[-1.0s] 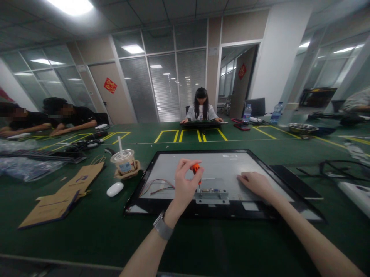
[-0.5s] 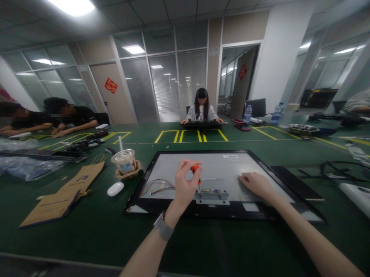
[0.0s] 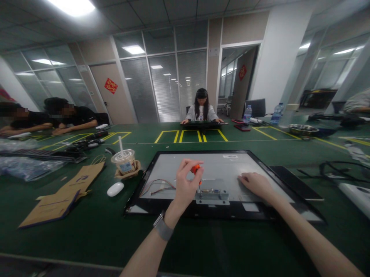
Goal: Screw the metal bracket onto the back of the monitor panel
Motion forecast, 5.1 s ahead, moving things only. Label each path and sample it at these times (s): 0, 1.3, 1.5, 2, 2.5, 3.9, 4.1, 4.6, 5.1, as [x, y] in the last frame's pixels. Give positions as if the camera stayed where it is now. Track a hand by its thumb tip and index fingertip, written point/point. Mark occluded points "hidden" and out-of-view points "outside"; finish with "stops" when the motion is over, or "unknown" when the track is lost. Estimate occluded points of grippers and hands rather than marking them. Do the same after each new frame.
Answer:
left hand: [201, 169]/[204, 164] [198, 168]/[203, 165] [197, 166]/[201, 163] [197, 165]/[202, 164] [199, 167]/[202, 163] [194, 166]/[199, 163] [192, 165]/[198, 159] [192, 166]/[200, 160] [196, 167]/[201, 164]

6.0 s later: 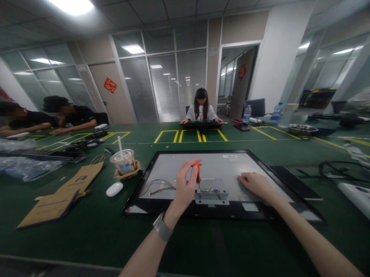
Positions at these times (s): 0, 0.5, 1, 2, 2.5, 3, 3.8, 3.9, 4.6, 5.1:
left hand: [195, 167]/[201, 162] [190, 166]/[199, 160] [200, 168]/[199, 165] [193, 164]/[199, 164] [189, 163]/[197, 163] [188, 162]/[195, 162] [196, 164]/[200, 164] [192, 162]/[198, 161] stops

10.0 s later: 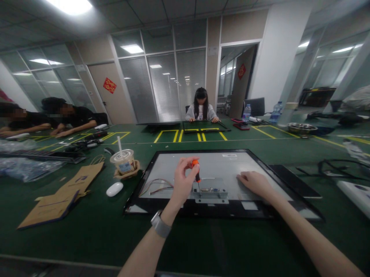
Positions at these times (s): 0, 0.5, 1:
left hand: [197, 166]/[199, 160] [201, 168]/[194, 166] [193, 165]/[193, 176]

